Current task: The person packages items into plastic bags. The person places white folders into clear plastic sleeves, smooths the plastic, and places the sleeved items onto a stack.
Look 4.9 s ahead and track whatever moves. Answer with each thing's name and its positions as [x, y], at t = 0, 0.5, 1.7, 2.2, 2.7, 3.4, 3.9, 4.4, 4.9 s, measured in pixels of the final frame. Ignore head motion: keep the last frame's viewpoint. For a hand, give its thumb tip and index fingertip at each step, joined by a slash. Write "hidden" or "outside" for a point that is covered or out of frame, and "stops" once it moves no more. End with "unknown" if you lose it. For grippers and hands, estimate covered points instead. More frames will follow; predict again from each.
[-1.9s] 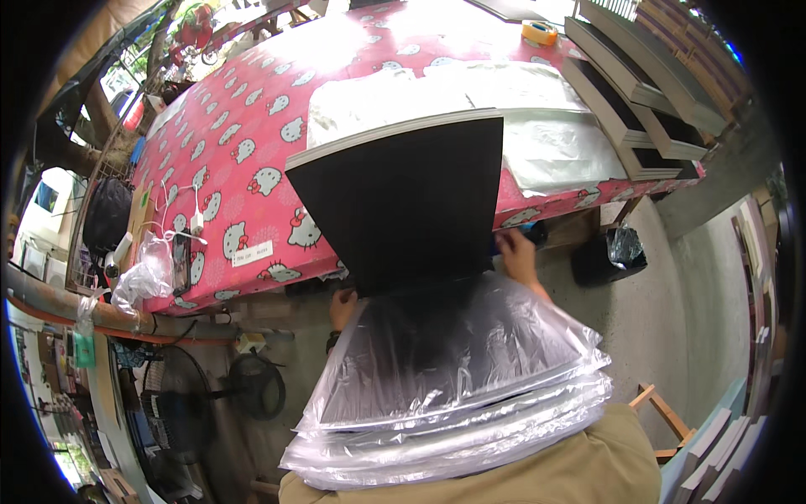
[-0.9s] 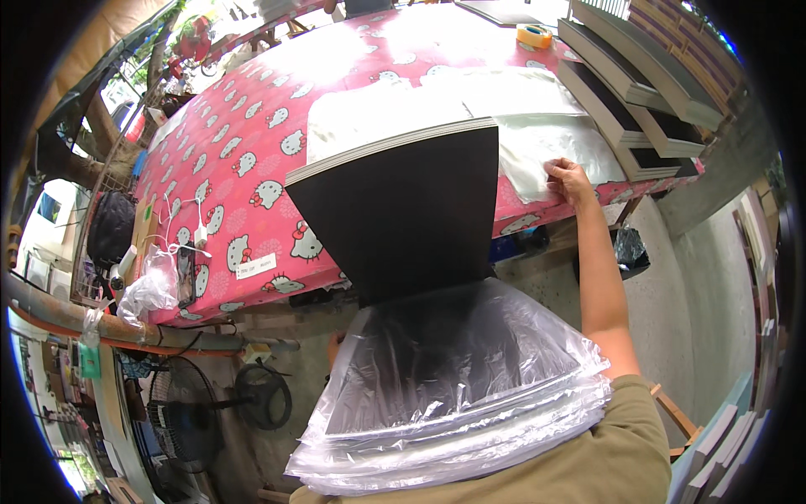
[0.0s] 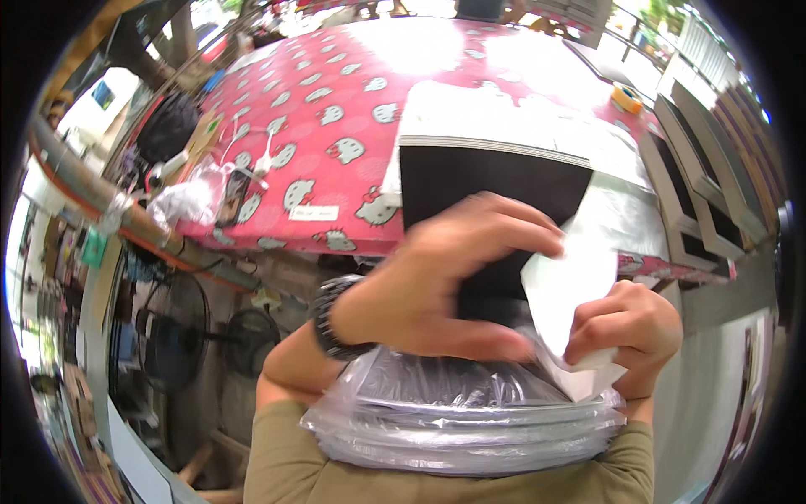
bunch of folded plastic bags: [573, 290] [514, 252] [478, 266] [474, 272] [470, 267] [452, 281] [339, 272] [396, 306] [379, 298]
clear plastic bag: hidden hidden hidden hidden [524, 245] [492, 270] [592, 286] [461, 295] [411, 319]
left hand: [523, 354]/[554, 247] [513, 238]/[492, 218] [492, 237]/[490, 232] [490, 241]/[491, 241] [470, 226]/[467, 237] [457, 229]/[460, 232] [255, 231]/[249, 207] [360, 221]/[387, 236] [323, 255]/[366, 234]
right hand: [599, 349]/[578, 359] [559, 271]/[565, 250] [502, 242]/[509, 243] [507, 236]/[510, 240] [505, 239]/[502, 249] [514, 241]/[509, 250] [685, 241]/[679, 230] [561, 384]/[551, 365] [567, 389]/[535, 367]

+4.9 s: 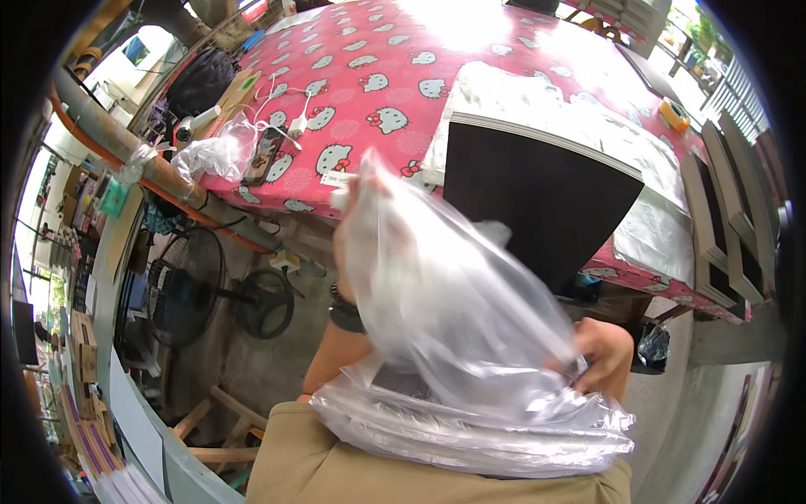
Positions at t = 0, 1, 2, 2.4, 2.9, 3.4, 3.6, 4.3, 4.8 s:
bunch of folded plastic bags: [422, 277] [439, 247] [390, 266] [379, 271] [367, 225] [472, 257] [471, 260] [440, 239] [434, 241]
clear plastic bag: [460, 309] [550, 203] [501, 288] [481, 361] stops
black and white board: [529, 204] [545, 222] [501, 288] [481, 361] stops
left hand: [365, 221]/[413, 206] [428, 163]/[443, 112] [421, 271]/[420, 272] [368, 232]/[368, 221] [556, 230]/[579, 246] [543, 244]/[546, 225] [531, 239]/[528, 236] [532, 255]/[530, 249] [536, 248]/[533, 239]
right hand: [584, 405]/[558, 376] [632, 220]/[647, 180] [564, 289]/[563, 287] [584, 284]/[584, 283] [530, 305]/[529, 297] [550, 244]/[550, 242] [542, 247]/[548, 245] [543, 246]/[545, 254] [532, 260]/[542, 256]

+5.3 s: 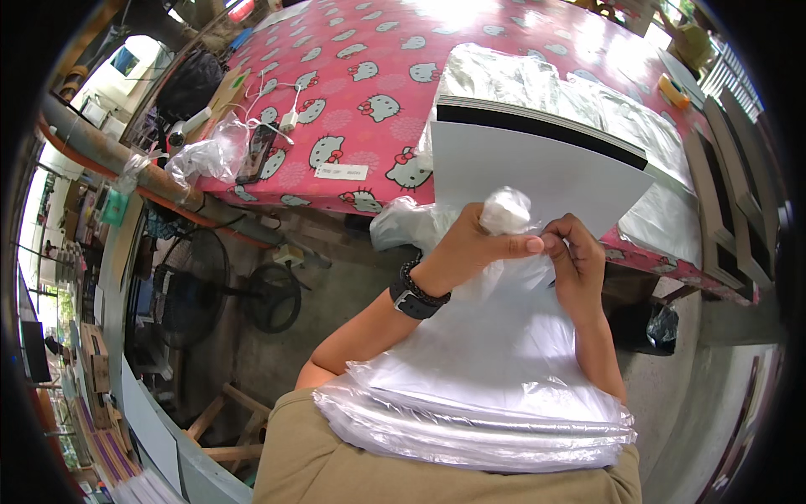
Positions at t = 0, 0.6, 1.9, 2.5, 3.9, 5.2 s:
bunch of folded plastic bags: [435, 229] [484, 229] [482, 241] [481, 242] [411, 254] [387, 264]
clear plastic bag: hidden [526, 243] [521, 249] [525, 251] [570, 304] [538, 252]
black and white board: [529, 186] [529, 186] [529, 186] [529, 186] [529, 186] [534, 263]
left hand: [534, 239]/[527, 228] [520, 211]/[516, 214] [507, 225]/[510, 221] [509, 217]/[511, 229] [425, 281]/[445, 286] [413, 209]/[421, 202]
right hand: [543, 235]/[550, 236] [543, 224]/[544, 228] [534, 235]/[535, 241] [550, 228]/[548, 227] [672, 305]/[657, 297] [622, 252]/[611, 241]

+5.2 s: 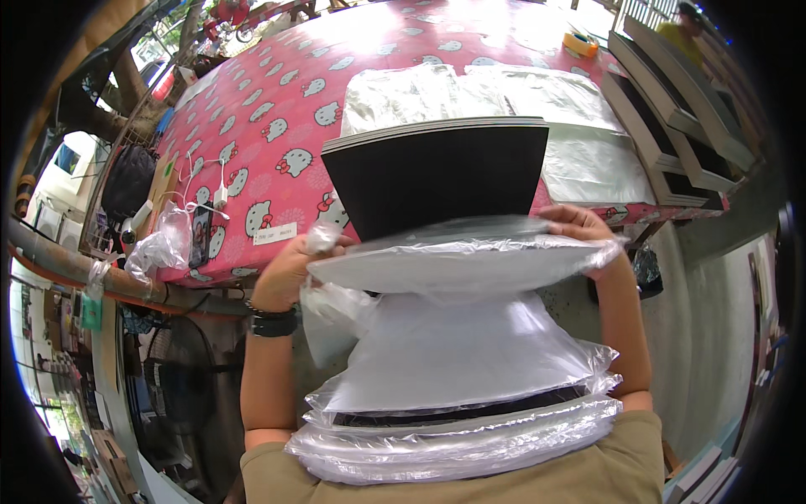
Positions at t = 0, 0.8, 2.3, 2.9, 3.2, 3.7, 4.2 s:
bunch of folded plastic bags: [330, 309] [327, 307] [413, 256] [415, 269] [421, 258] [403, 261] [274, 284]
clear plastic bag: [460, 256] [440, 354] stops
clear plastic bag: hidden hidden hidden hidden hidden [446, 239] [571, 235]
black and white board: [460, 267] [440, 354] stops
left hand: [337, 252]/[346, 242] [321, 282]/[323, 271] [435, 210]/[441, 207] [446, 226]/[446, 212] [434, 213]/[440, 210] [405, 221]/[404, 222] [181, 258]/[177, 246]
right hand: [554, 223]/[540, 217] [543, 261]/[537, 258] [453, 209]/[458, 213] [466, 201]/[472, 212] [459, 206]/[465, 218] [463, 219]/[459, 227] [680, 179]/[664, 169]

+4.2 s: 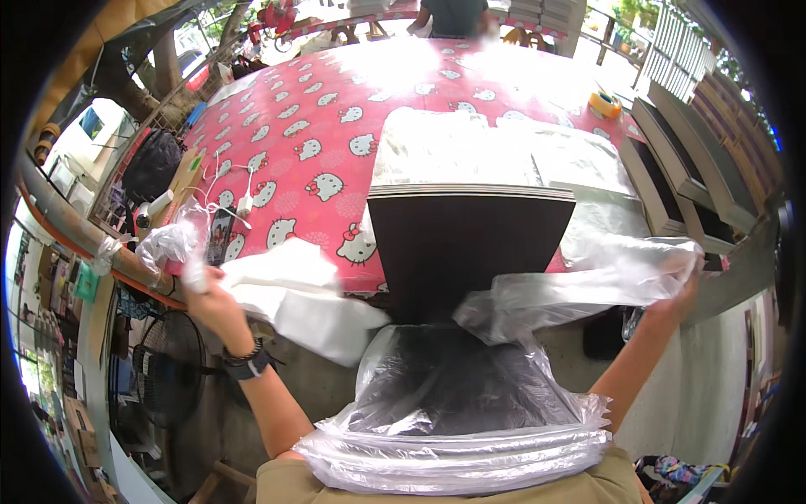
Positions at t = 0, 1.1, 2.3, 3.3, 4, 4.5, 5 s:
bunch of folded plastic bags: [296, 300] [345, 206] stops
clear plastic bag: [579, 292] [515, 300] [478, 314] [475, 326] [463, 381] [457, 386] [462, 374]
black and white board: [463, 255] [463, 255] [463, 255] [472, 294] [456, 380] [454, 386] [462, 374]
left hand: [208, 255]/[205, 241] [399, 126]/[382, 94] [331, 280]/[347, 237] [348, 272]/[350, 262] [387, 325]/[389, 330] [385, 323]/[390, 330] [393, 317]/[397, 326]
right hand: [684, 248]/[671, 238] [502, 311]/[502, 313] [596, 320]/[588, 299] [566, 299]/[556, 267] [523, 326]/[519, 330] [524, 349]/[521, 348] [519, 311]/[518, 309]

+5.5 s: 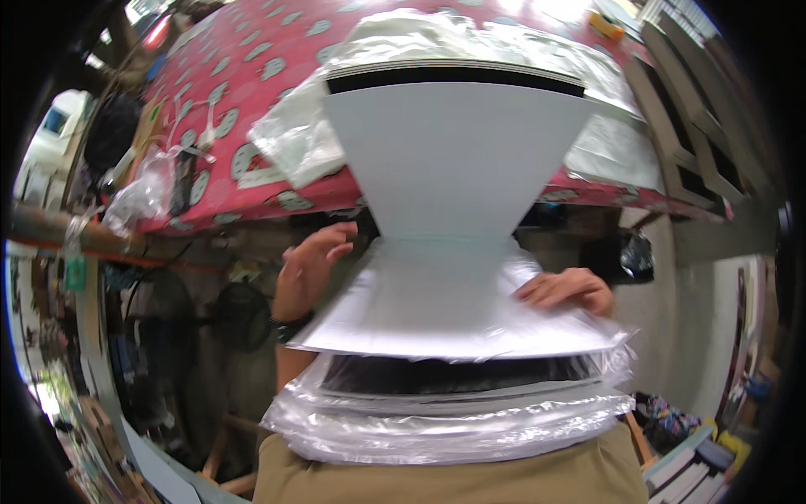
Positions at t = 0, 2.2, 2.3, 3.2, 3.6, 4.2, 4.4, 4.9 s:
clear plastic bag: hidden [372, 219] [376, 223] [449, 165] [449, 188] [457, 186] [454, 190] [459, 195]
left hand: [307, 246]/[346, 248] [241, 157]/[272, 132] [249, 155]/[277, 132] [464, 117]/[457, 103] [462, 154]/[462, 144] [452, 155]/[467, 152] [455, 145]/[458, 144] [458, 145]/[464, 155]
right hand: [577, 295]/[537, 290] [510, 272]/[508, 262] [509, 271]/[507, 262] [461, 157]/[458, 122] [482, 145]/[482, 151] [487, 138]/[494, 150] [487, 149]/[492, 162] [492, 159]/[496, 163]

